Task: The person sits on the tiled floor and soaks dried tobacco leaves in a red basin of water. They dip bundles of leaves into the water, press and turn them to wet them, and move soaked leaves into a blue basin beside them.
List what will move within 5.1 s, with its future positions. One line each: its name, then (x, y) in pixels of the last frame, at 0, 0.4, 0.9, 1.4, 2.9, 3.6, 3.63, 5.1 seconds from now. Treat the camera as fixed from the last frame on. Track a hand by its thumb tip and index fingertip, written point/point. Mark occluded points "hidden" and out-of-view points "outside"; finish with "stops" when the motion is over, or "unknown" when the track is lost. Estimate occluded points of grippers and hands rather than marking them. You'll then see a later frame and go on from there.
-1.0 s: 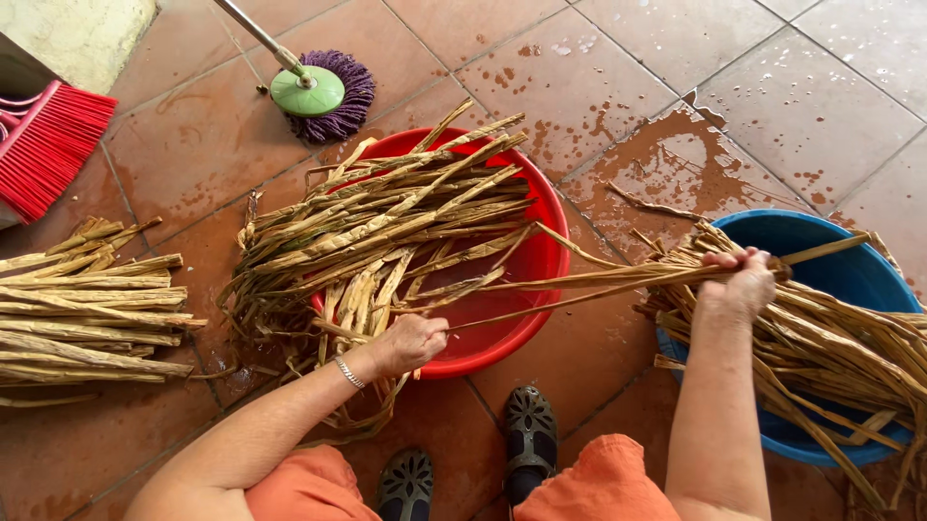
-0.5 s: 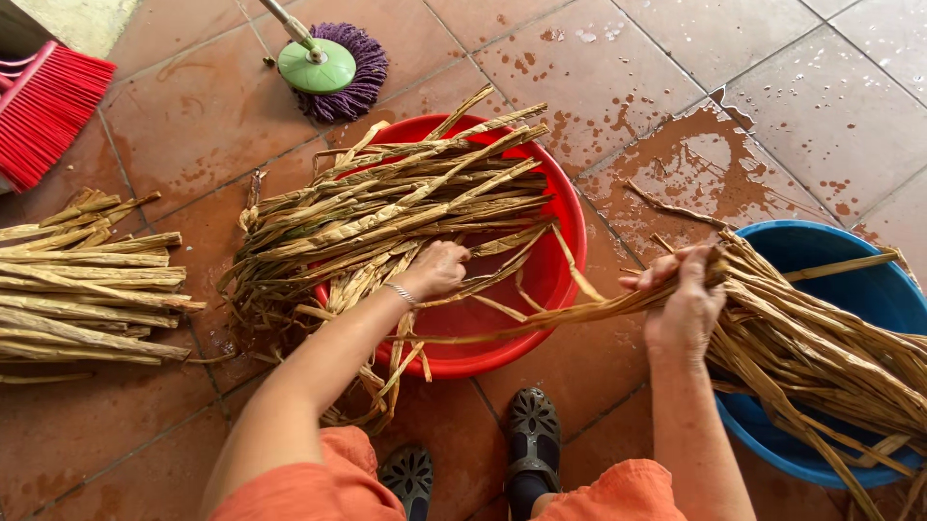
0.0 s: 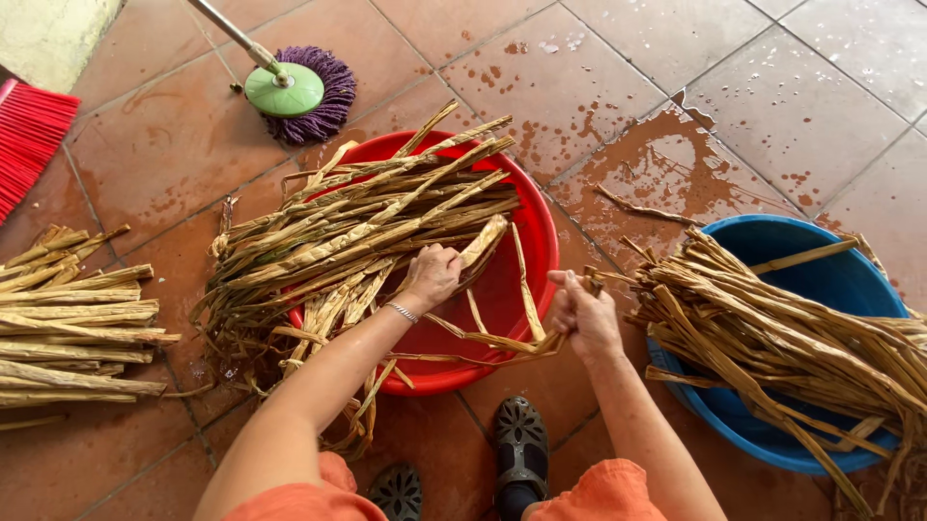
bundle of long dried brown leaves: (529, 347) (525, 335) (504, 324) (505, 309) (606, 253) (601, 252) (595, 253) (542, 273)
left hand: (460, 257)/(454, 269) (475, 315)/(474, 324) (498, 293)/(505, 291) (499, 285)/(498, 294) (409, 326)/(407, 338) (351, 285)/(366, 290) (364, 282)/(377, 288) (500, 288)/(502, 312)
right hand: (569, 274)/(554, 275) (560, 267)/(551, 259) (507, 283)/(508, 272) (532, 254)/(511, 261) (815, 161)/(794, 156) (742, 142)/(713, 155) (725, 150)/(698, 161) (623, 200)/(610, 208)

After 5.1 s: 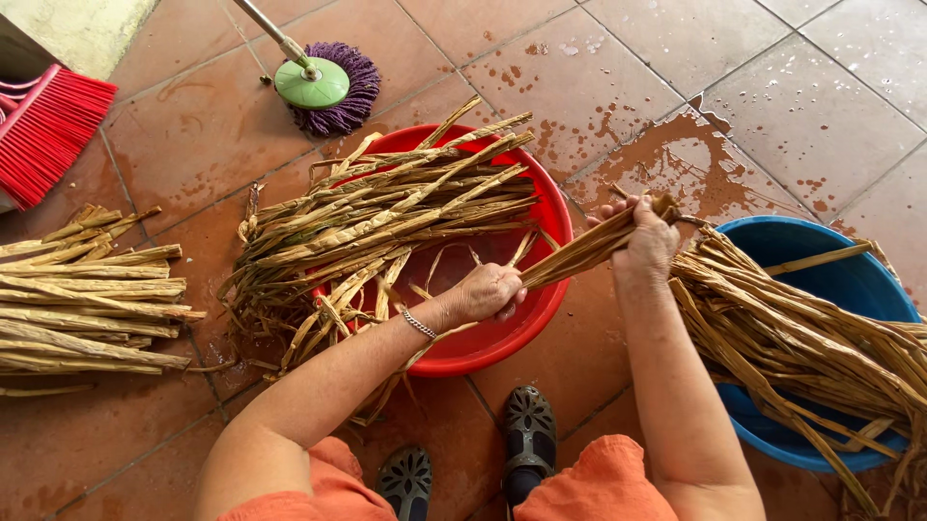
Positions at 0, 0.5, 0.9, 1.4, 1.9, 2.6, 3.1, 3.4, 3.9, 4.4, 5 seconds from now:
bundle of long dried brown leaves: (558, 263) (627, 261) (629, 249) (527, 316) (530, 340) (520, 319) (516, 318) (511, 310) (557, 271) (610, 250) (500, 308)
left hand: (517, 276)/(517, 299) (447, 319)/(426, 332) (421, 319)/(434, 309) (402, 350)/(404, 344) (391, 277)/(394, 274) (451, 301)/(455, 305) (513, 279)/(514, 301) (504, 277)/(503, 298) (474, 300)/(474, 316) (388, 325)/(389, 330) (418, 331)/(440, 294)
right hand: (640, 196)/(626, 202) (821, 200)/(805, 194) (840, 179)/(816, 173) (545, 247)/(545, 243) (550, 254)/(538, 264) (547, 241)/(534, 239) (536, 254)/(523, 257) (542, 241)/(533, 246) (670, 199)/(653, 204) (822, 186)/(796, 185) (518, 260)/(515, 262)

